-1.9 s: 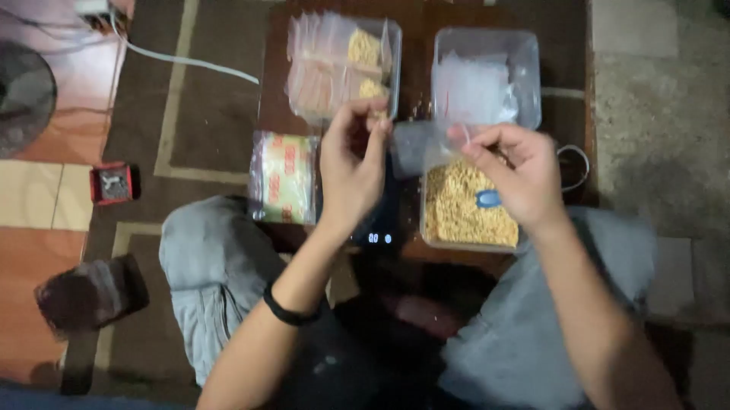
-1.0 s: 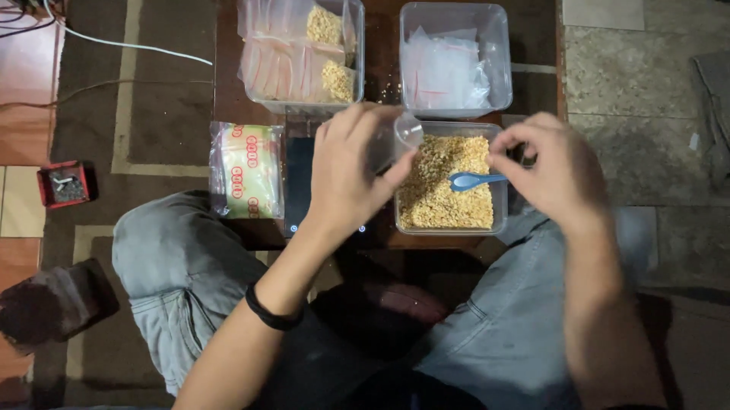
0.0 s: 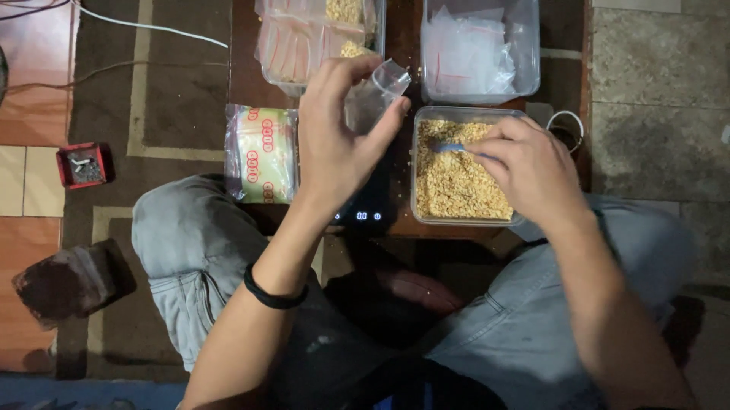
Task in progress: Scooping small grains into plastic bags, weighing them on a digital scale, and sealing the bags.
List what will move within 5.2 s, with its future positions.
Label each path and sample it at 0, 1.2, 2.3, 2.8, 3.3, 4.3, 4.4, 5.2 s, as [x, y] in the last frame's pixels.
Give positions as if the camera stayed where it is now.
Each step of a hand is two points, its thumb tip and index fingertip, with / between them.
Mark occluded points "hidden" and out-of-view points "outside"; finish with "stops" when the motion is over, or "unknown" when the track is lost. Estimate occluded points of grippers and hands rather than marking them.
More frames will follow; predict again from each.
small clear zip bag: [374, 96] [440, 157] [458, 149] [451, 153] [457, 162] [446, 136] [446, 141] [455, 156]
blue plastic spoon: [456, 148] [539, 133] [508, 149] [508, 152] [539, 140] [487, 169] [492, 166] [525, 138]
left hand: [404, 103]/[381, 61] [452, 176]/[447, 139] [480, 172]/[472, 125] [473, 169]/[464, 135] [472, 184]/[465, 145] [472, 154]/[455, 125] [469, 159]/[456, 128] [466, 174]/[462, 137]
right hand: [480, 160]/[470, 147] [533, 130]/[528, 131] [511, 149]/[506, 145] [508, 148]/[508, 149] [534, 135]/[529, 134] [482, 162]/[484, 162] [491, 156]/[488, 154] [522, 135]/[523, 124]

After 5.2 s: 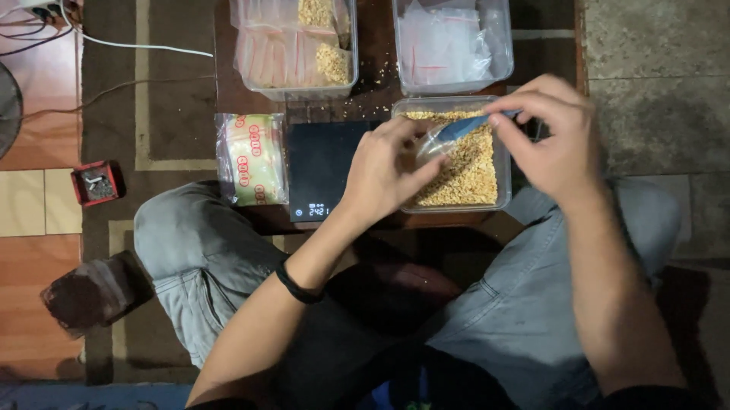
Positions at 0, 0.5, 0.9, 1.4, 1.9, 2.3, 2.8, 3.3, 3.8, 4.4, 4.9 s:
small clear zip bag: [427, 148] [418, 137] [417, 143] [426, 160] [422, 151] [410, 127] [405, 119] [425, 146] [423, 153] [423, 141] [426, 152]
blue plastic spoon: [472, 123] [494, 133] [472, 163] [494, 129] [496, 113] [460, 131] [455, 155] [497, 125] [476, 118] [461, 157] [503, 129]
left hand: [439, 164]/[432, 129] [435, 150]/[427, 119] [437, 162]/[426, 131] [436, 181]/[431, 144] [439, 166]/[429, 137] [421, 137]/[413, 106] [422, 132]/[408, 98] [443, 163]/[430, 131] [444, 170]/[430, 136] [437, 156]/[425, 132] [439, 170]/[434, 136]
right hand: [494, 120]/[492, 108] [511, 131]/[504, 119] [476, 155]/[474, 156] [506, 122]/[499, 121] [511, 109]/[511, 103] [477, 135]/[471, 129] [469, 155]/[463, 153] [515, 116]/[505, 115] [501, 107]/[488, 104] [475, 148]/[471, 148] [520, 124]/[512, 122]

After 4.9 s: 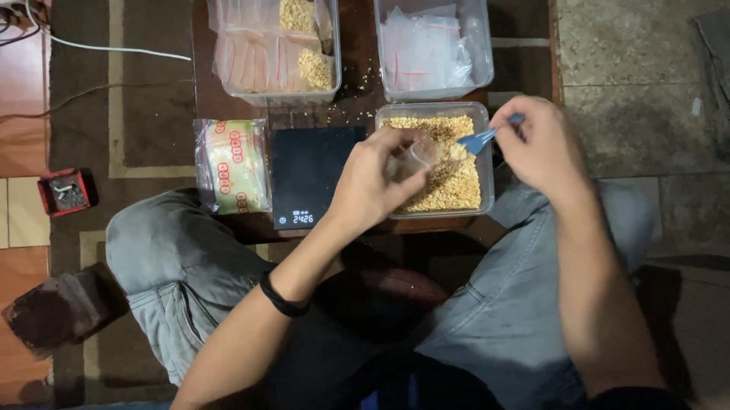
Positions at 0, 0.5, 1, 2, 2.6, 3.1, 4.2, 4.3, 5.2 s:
blue plastic spoon: [486, 136] [461, 131] [476, 127] [468, 157] [457, 155] [457, 142] [443, 131] [452, 134] [460, 141]
right hand: [502, 131]/[494, 129] [481, 124]/[475, 119] [487, 132]/[481, 123] [468, 174]/[488, 185] [454, 158]/[469, 171] [449, 141]/[467, 151] [454, 138]/[445, 130] [464, 133]/[455, 129] [472, 131]/[467, 132]

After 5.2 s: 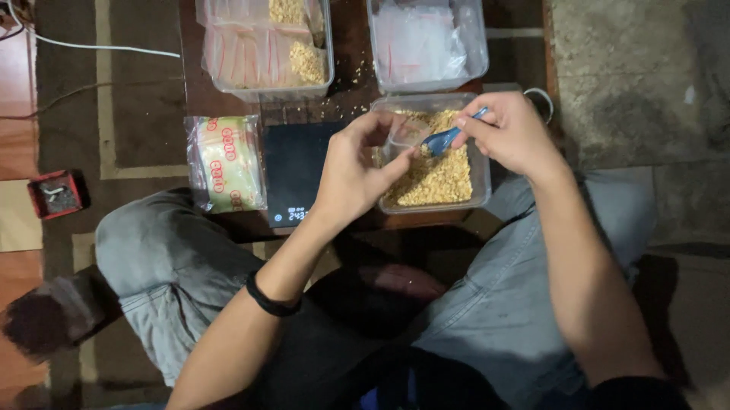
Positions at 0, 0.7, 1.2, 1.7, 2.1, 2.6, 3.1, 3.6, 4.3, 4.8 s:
small clear zip bag: [403, 138] [400, 146] [390, 124] [388, 124] [405, 144] [403, 141] [403, 139] [402, 145] [400, 130] [396, 129]
blue plastic spoon: [452, 133] [455, 122] [444, 145] [450, 135] [478, 114] [477, 113] [452, 134] [478, 110] [459, 145] [447, 155]
left hand: [415, 157]/[403, 133] [418, 162]/[407, 132] [399, 140]/[392, 104] [399, 142]/[392, 103] [413, 161]/[409, 129] [415, 163]/[409, 129] [411, 159]/[407, 125] [413, 163]/[408, 128] [406, 145]/[399, 110] [405, 142]/[400, 109]
right hand: [464, 123]/[459, 124] [470, 112]/[467, 109] [455, 140]/[449, 136] [457, 128]/[452, 125] [495, 105]/[489, 100] [495, 103]/[487, 101] [464, 128]/[459, 132] [496, 102]/[491, 99] [471, 137]/[463, 134] [460, 145]/[449, 145]

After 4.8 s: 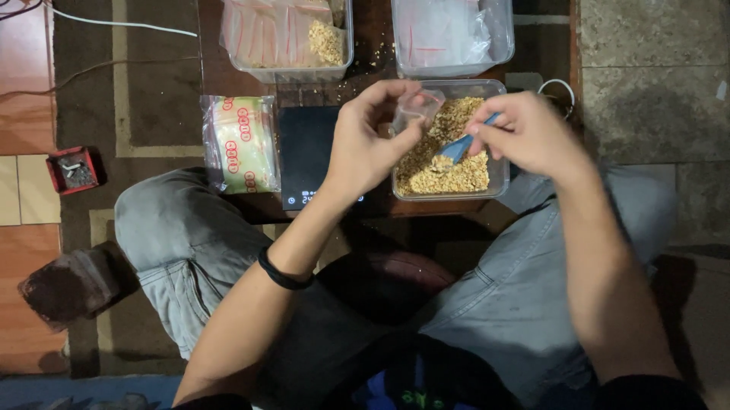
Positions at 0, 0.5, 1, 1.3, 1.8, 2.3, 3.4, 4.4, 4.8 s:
small clear zip bag: [415, 112] [422, 129] [421, 113] [420, 112] [419, 113] [420, 119] [417, 118] [422, 121] [426, 128]
blue plastic spoon: [467, 141] [490, 100] [468, 122] [440, 151] [467, 132] [465, 147] [487, 106] [478, 109] [474, 101]
left hand: [424, 125]/[420, 91] [430, 149]/[434, 109] [429, 131]/[422, 94] [428, 129]/[422, 88] [428, 130]/[423, 92] [435, 134]/[422, 102] [427, 132]/[424, 98] [424, 143]/[425, 99] [433, 153]/[430, 103]
right hand: [480, 132]/[469, 131] [506, 95]/[503, 87] [484, 125]/[476, 115] [451, 151]/[447, 149] [484, 125]/[475, 122] [476, 133]/[470, 137] [510, 105]/[502, 91] [495, 106]/[487, 103] [496, 97]/[491, 91]

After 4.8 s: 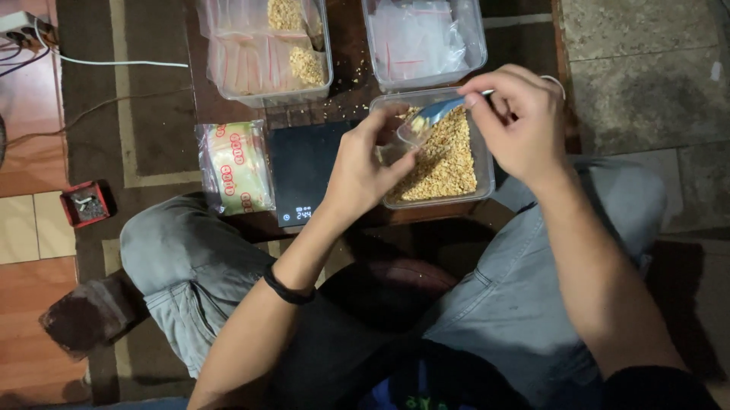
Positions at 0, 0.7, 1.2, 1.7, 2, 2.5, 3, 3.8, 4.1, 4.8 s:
small clear zip bag: [405, 136] [381, 112] [388, 117] [397, 124] [396, 125] [407, 139] [402, 136] [404, 143] [402, 146] [404, 137]
blue plastic spoon: [449, 105] [422, 123] [423, 138] [439, 144] [443, 138] [461, 101] [463, 126] [482, 104] [446, 110] [456, 157]
left hand: [415, 158]/[406, 111] [397, 128]/[372, 88] [401, 133]/[377, 90] [408, 142]/[387, 90] [408, 144]/[387, 89] [416, 162]/[403, 105] [411, 155]/[398, 100] [413, 165]/[402, 108] [414, 162]/[401, 105] [413, 152]/[399, 99]
right hand: [470, 99]/[464, 94] [436, 126]/[424, 113] [443, 135]/[435, 122] [451, 132]/[443, 125] [457, 126]/[447, 122] [486, 91]/[481, 87] [479, 110]/[474, 111] [503, 93]/[496, 96] [471, 102]/[465, 94] [466, 143]/[465, 144]

